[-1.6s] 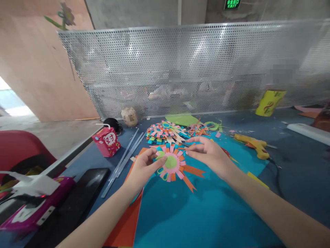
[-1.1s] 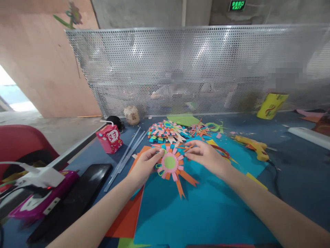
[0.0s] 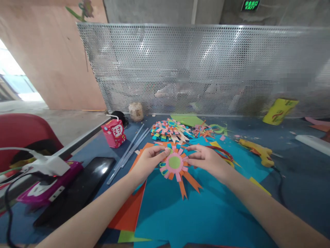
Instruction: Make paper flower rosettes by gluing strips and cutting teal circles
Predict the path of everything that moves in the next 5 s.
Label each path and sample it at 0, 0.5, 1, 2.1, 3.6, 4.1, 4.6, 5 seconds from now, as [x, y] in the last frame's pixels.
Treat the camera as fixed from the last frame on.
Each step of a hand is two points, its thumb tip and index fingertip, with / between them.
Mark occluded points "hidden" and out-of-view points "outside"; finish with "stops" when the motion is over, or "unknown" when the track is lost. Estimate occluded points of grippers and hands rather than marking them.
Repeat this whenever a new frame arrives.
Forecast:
paper rosette with orange tails: [175, 163] [170, 157] [155, 139] [175, 172] [183, 174] [174, 167] stops
small teal paper strip: hidden hidden hidden hidden hidden hidden [320, 153] [236, 167]
left hand: [172, 150]/[171, 152] [168, 145]/[166, 147] [150, 137]/[143, 138] [172, 158]/[173, 150] [178, 179]/[187, 177] [184, 185]/[190, 186] [192, 184]/[199, 177] [240, 187]/[236, 198]
right hand: [186, 161]/[185, 151] [194, 146]/[192, 142] [191, 171]/[186, 158] [198, 146]/[197, 141] unknown

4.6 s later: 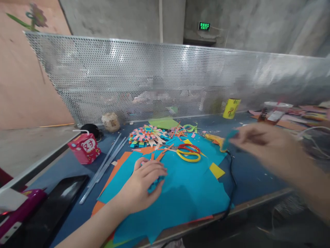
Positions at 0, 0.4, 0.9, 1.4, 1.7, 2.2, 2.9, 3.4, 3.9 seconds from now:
small teal paper strip: [229, 138] [187, 158] [200, 162] [186, 170] [182, 170] [180, 167] [184, 174] [193, 170] [184, 167]
left hand: [163, 180]/[168, 173] [190, 172]/[191, 181] [169, 152]/[177, 148] [182, 173]/[184, 170] [180, 168]/[179, 166] [179, 168]/[177, 167] [179, 177]/[181, 156] [180, 174]/[179, 155] [179, 169]/[178, 161]
right hand: [221, 141]/[226, 141] [188, 154]/[195, 152] [200, 165]/[198, 155] [187, 173]/[186, 150] [189, 174]/[184, 160] [183, 176]/[182, 170] [190, 174]/[189, 179] [197, 170]/[195, 172] [184, 166]/[188, 175]

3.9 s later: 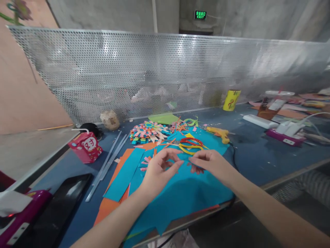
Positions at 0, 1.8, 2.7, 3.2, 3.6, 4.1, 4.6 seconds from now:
small teal paper strip: [188, 160] [193, 145] [197, 142] [191, 149] [203, 143] [202, 144] [208, 142]
right hand: [187, 158]/[192, 167] [196, 150]/[197, 155] [200, 144]/[198, 147] [195, 150]/[194, 151] [208, 135]/[207, 137] [205, 143]/[204, 146] [211, 136]/[211, 140]

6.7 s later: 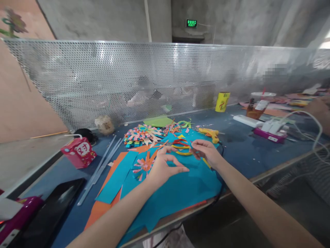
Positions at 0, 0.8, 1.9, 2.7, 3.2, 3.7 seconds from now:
small teal paper strip: [189, 143] [187, 145] [202, 140] [182, 144] [171, 153] [173, 161]
left hand: [187, 168]/[182, 168] [194, 175]/[180, 143] [223, 226]/[227, 202] [183, 175]/[182, 160] [173, 157]/[172, 153] [176, 166]/[177, 171]
right hand: [191, 145]/[192, 149] [192, 148]/[192, 151] [202, 139]/[203, 144] [184, 146]/[185, 147] [177, 157]/[176, 159] [189, 160]/[181, 164]

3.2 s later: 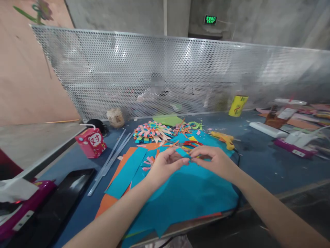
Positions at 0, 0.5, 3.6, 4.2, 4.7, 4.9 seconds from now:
small teal paper strip: [186, 155] [189, 164] [179, 147] [176, 146] stops
yellow hot glue gun: [224, 138] [224, 138] [211, 124] [203, 130] stops
left hand: [190, 160]/[188, 155] [194, 170]/[194, 176] [181, 151]/[180, 156] stops
right hand: [193, 160]/[191, 161] [208, 166]/[197, 168] [212, 133]/[218, 139] [205, 145]/[215, 132] [209, 146]/[216, 135] [210, 146]/[216, 135]

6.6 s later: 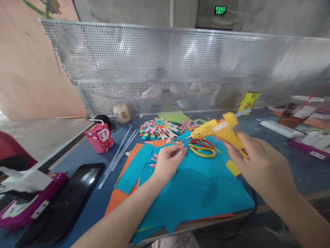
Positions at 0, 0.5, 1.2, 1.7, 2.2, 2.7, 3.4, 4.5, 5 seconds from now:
paper rosette with orange tails: [155, 161] [155, 161] [155, 161] [155, 161] [155, 161] [155, 161] [155, 161] [165, 163] [169, 156]
small teal paper strip: [186, 143] [190, 145] [196, 150] [197, 149] [203, 158] [198, 152] [215, 151] [185, 128] [184, 135]
yellow hot glue gun: [219, 128] [217, 130] [232, 141] stops
left hand: [189, 148]/[189, 152] [193, 150]/[193, 155] [198, 155]/[196, 160] [199, 157]/[199, 159] [208, 166]/[205, 173] [202, 159]/[201, 164] [199, 160]/[196, 155] [165, 165]/[165, 151] [167, 165]/[173, 165]
right hand: [228, 144]/[233, 132] [225, 145]/[232, 134] [245, 125]/[230, 133] [226, 135]/[213, 138] [228, 133]/[215, 137] [201, 166]/[203, 171] [212, 156]/[214, 163] [186, 132]/[189, 134] [187, 138]/[187, 139]

